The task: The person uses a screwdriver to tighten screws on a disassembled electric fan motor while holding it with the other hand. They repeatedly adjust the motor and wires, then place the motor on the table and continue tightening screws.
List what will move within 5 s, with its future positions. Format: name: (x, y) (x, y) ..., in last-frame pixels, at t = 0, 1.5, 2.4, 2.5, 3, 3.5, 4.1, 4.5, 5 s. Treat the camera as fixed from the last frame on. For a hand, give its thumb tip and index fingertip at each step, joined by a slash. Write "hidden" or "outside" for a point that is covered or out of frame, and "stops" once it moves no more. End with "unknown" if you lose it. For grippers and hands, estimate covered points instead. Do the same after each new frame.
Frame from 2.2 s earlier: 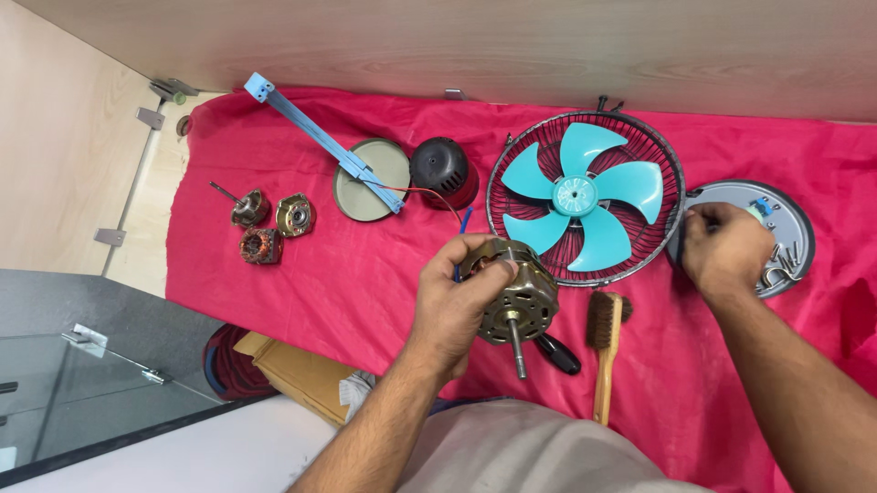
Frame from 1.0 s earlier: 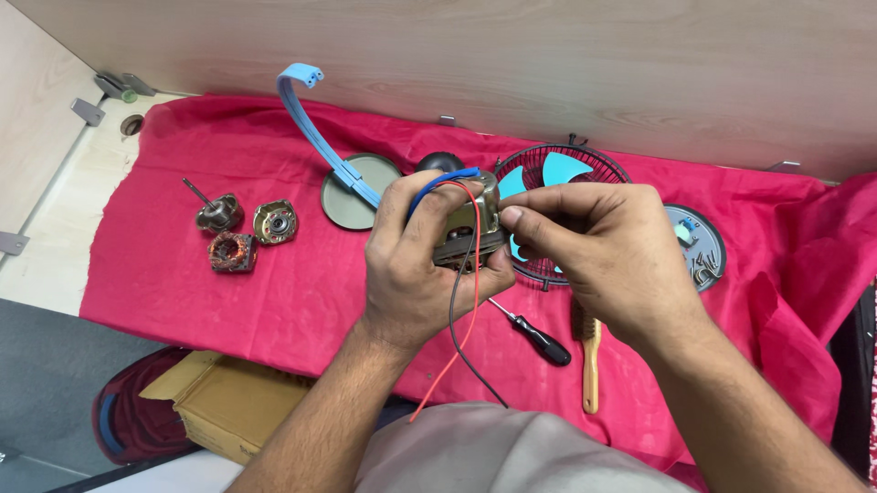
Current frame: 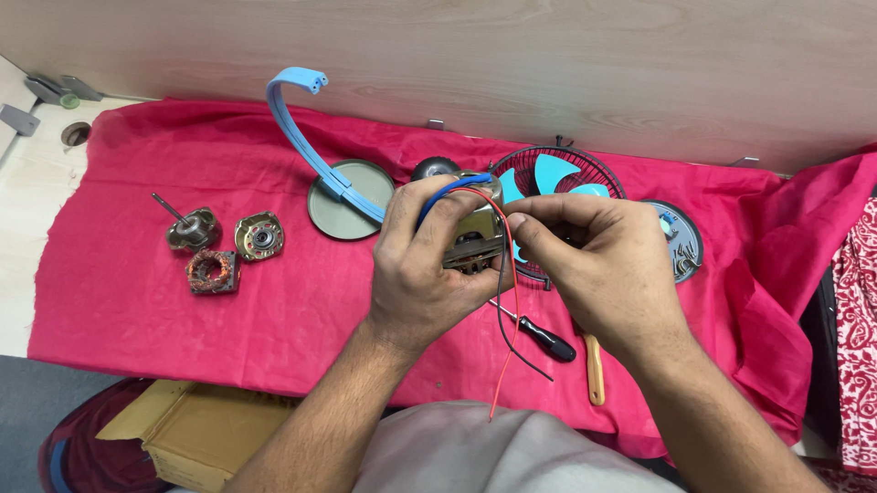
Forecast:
brass fan motor with wires: (471, 230) (485, 225) (477, 221) (478, 221) (478, 223) (464, 226) (475, 227) (468, 230) (420, 274)
left hand: (500, 240)/(483, 194) (511, 244)/(493, 192) (503, 231)/(485, 186) (501, 232)/(483, 185) (501, 237)/(484, 187) (495, 240)/(465, 190) (486, 229)/(473, 196) (496, 260)/(465, 202) (436, 284)/(401, 244)
right hand: (518, 223)/(510, 209) (533, 218)/(524, 216) (554, 232)/(528, 204) (550, 232)/(524, 210) (553, 247)/(527, 213) (538, 257)/(527, 212) (481, 273)/(495, 202) (482, 261)/(498, 198) (488, 272)/(492, 228)

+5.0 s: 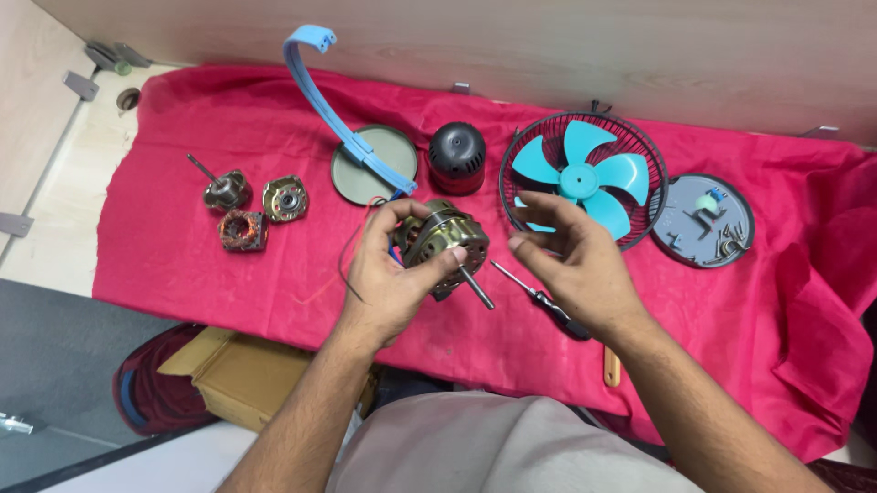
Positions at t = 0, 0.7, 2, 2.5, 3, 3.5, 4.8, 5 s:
brass fan motor with wires: (444, 245) (415, 264) (450, 197) (446, 199) (436, 192) (432, 188) (438, 193) (437, 196)
black-handled screwdriver: (544, 301) (545, 291) (554, 229) (543, 236) (538, 231) (533, 230) (540, 238) (537, 247)
left hand: (459, 256)/(425, 214) (421, 257)/(394, 234) (473, 201)/(443, 169) (468, 200)/(439, 169) (464, 196)/(430, 166) (464, 193)/(423, 161) (467, 207)/(427, 171) (467, 212)/(429, 172)
right hand: (515, 246)/(522, 200) (550, 307)/(554, 288) (572, 262)/(564, 223) (563, 258)/(568, 258) (570, 249)/(571, 259) (570, 255)/(574, 253) (563, 248)/(556, 267) (545, 272)/(566, 263)

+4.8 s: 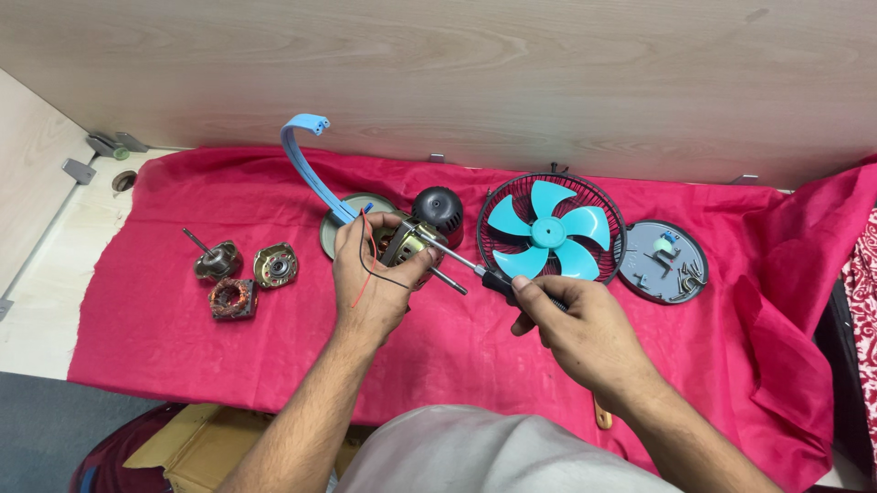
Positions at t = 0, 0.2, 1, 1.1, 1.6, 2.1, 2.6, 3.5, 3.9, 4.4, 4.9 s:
brass fan motor with wires: (404, 246) (404, 249) (405, 251) (405, 247) (413, 247) (416, 239) (419, 234) (418, 237) (411, 243) stops
black-handled screwdriver: (492, 279) (492, 287) (485, 305) (485, 300) (493, 303) (495, 292) (507, 290) (507, 295) (506, 272) (499, 276) (500, 276)
left hand: (430, 257)/(394, 228) (431, 261)/(396, 229) (429, 260)/(394, 227) (430, 257)/(395, 222) (438, 257)/(407, 221) (442, 250)/(408, 214) (448, 247)/(411, 208) (448, 251)/(410, 209) (440, 252)/(406, 211) stops
right hand: (514, 287)/(513, 306) (502, 310)/(522, 302) (494, 312)/(492, 334) (489, 319)/(504, 319) (509, 296)/(493, 327) (499, 300)/(498, 320) (520, 293)/(500, 309) (544, 287)/(517, 297) (559, 269)/(538, 278) (533, 279)/(537, 294) (525, 293)/(527, 301)

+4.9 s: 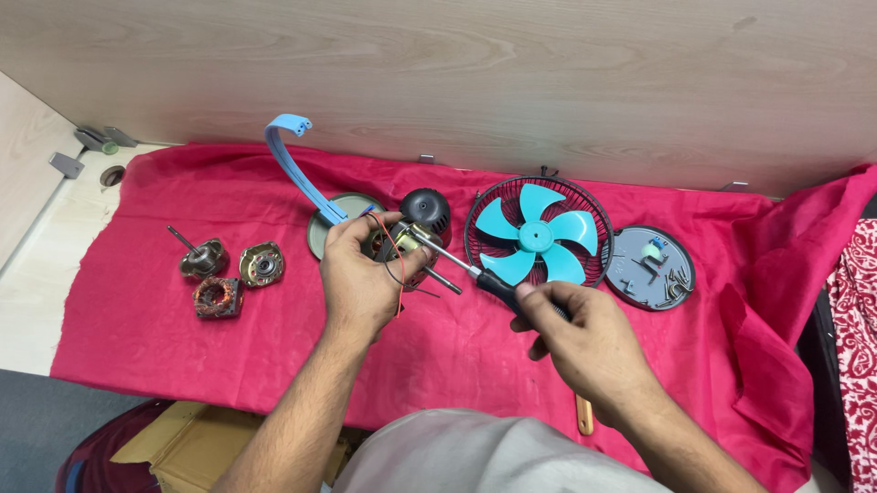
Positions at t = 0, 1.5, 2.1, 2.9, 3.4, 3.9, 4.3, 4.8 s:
brass fan motor with wires: (399, 245) (401, 243) (408, 232) (429, 217) (417, 229) (410, 236) (413, 245) (408, 258)
black-handled screwdriver: (489, 281) (488, 286) (515, 266) (535, 265) (510, 276) (510, 279) (503, 290) (493, 302)
left hand: (425, 256)/(396, 218) (428, 253)/(398, 214) (415, 220)/(391, 187) (414, 199)/(401, 168) (427, 223)/(405, 180) (433, 237)/(412, 192) (433, 246)/(413, 205) (431, 259)/(412, 219)
right hand: (514, 298)/(516, 306) (503, 297)/(513, 309) (552, 269)/(535, 296) (573, 269)/(559, 295) (549, 287)/(540, 300) (548, 282)/(535, 302) (542, 283)/(521, 317) (506, 333)/(523, 319)

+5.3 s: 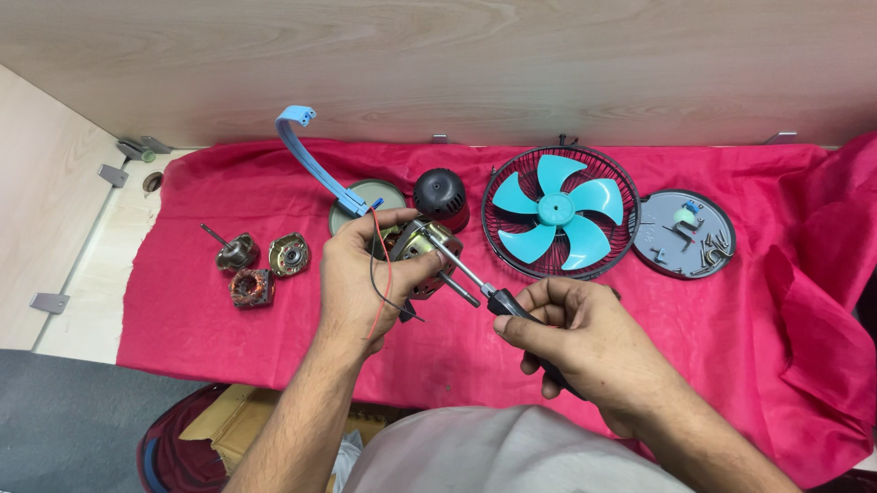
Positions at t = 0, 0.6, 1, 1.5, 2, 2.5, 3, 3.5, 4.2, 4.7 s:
brass fan motor with wires: (418, 255) (420, 259) (444, 265) (464, 260) (474, 260) (475, 267) (466, 262) (462, 263) (441, 267) (420, 266)
black-handled screwdriver: (500, 300) (504, 306) (529, 307) (547, 308) (553, 310) (567, 281) (554, 285) (549, 286) (526, 264) (501, 260)
left hand: (435, 254)/(420, 216) (443, 264)/(421, 223) (468, 272)/(445, 237) (490, 267)/(462, 231) (501, 267)/(471, 231) (497, 264)/(463, 231) (487, 260)/(458, 223) (481, 262)/(460, 232) (460, 262)/(437, 234) (438, 264)/(413, 236)
right hand: (501, 320)/(512, 329) (507, 320)/(506, 329) (538, 313)/(542, 329) (565, 303)/(549, 326) (580, 303)/(552, 321) (615, 287)/(570, 270) (600, 295)/(563, 279) (590, 294)/(564, 283) (558, 255)/(553, 255) (542, 243)/(544, 268)

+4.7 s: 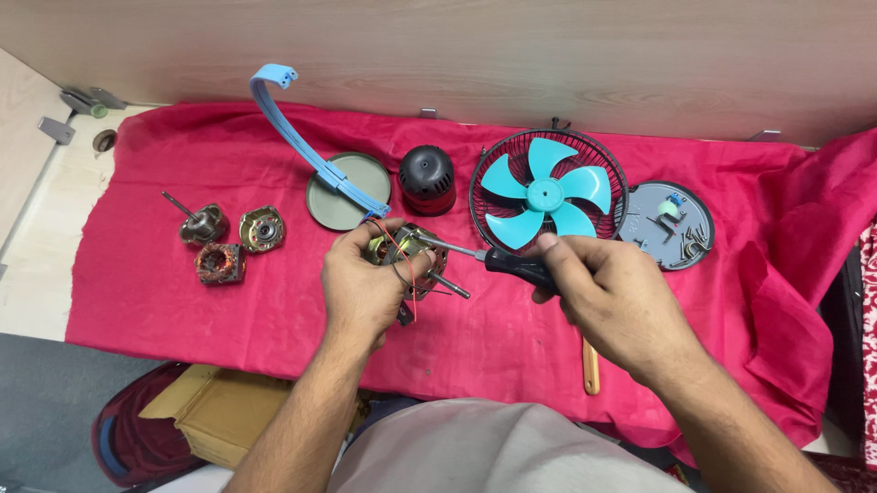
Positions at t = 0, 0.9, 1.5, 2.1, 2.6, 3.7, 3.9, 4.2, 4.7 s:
brass fan motor with wires: (408, 259) (386, 257) (389, 257) (382, 255) (386, 258) (390, 258) (388, 256) (393, 255) (396, 251)
black-handled screwdriver: (497, 259) (435, 258) (432, 262) (438, 268) (436, 269) (450, 261) (452, 262) (441, 259) (441, 249)
left hand: (428, 258)/(401, 225) (400, 250)/(386, 222) (403, 252)/(390, 222) (394, 249)/(384, 220) (397, 253)/(386, 222) (402, 253)/(390, 224) (401, 252)/(389, 222) (406, 250)/(395, 220) (406, 245)/(396, 217)
right hand: (544, 245)/(541, 269) (440, 290)/(455, 243) (435, 259)/(454, 245) (447, 296)/(464, 271) (441, 280)/(472, 264) (474, 278)/(487, 260) (486, 261)/(495, 266) (450, 265)/(479, 251) (451, 272)/(471, 245)

